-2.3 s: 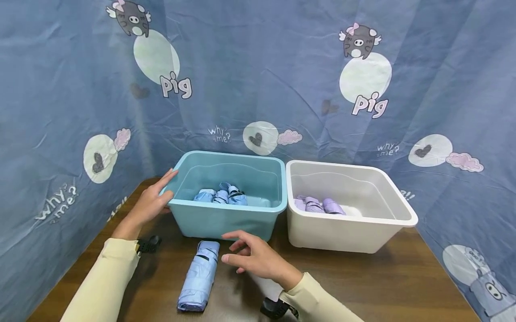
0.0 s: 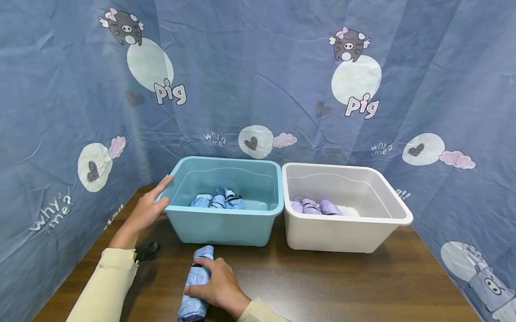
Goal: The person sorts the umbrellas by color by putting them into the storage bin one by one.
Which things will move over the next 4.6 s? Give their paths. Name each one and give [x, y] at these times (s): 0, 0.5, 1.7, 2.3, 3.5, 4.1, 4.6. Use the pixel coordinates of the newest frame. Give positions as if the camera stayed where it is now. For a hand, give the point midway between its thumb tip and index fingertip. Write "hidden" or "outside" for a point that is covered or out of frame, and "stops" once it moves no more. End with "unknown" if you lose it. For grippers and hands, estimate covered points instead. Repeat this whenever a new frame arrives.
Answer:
light blue folded umbrella: [197, 284] [204, 288] [214, 247] [224, 210] [251, 180] [252, 187] [249, 200]
right hand: [184, 274] [190, 278] [201, 232] [213, 199] [242, 173] [244, 181] [244, 184]

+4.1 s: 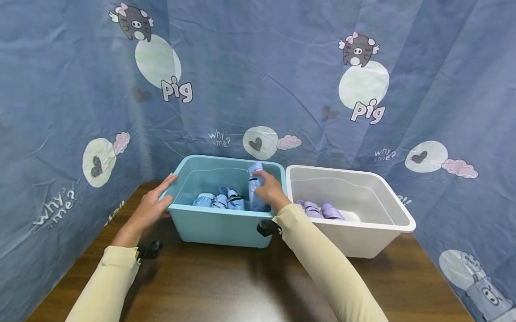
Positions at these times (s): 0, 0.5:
light blue folded umbrella: [257, 188] [254, 201]

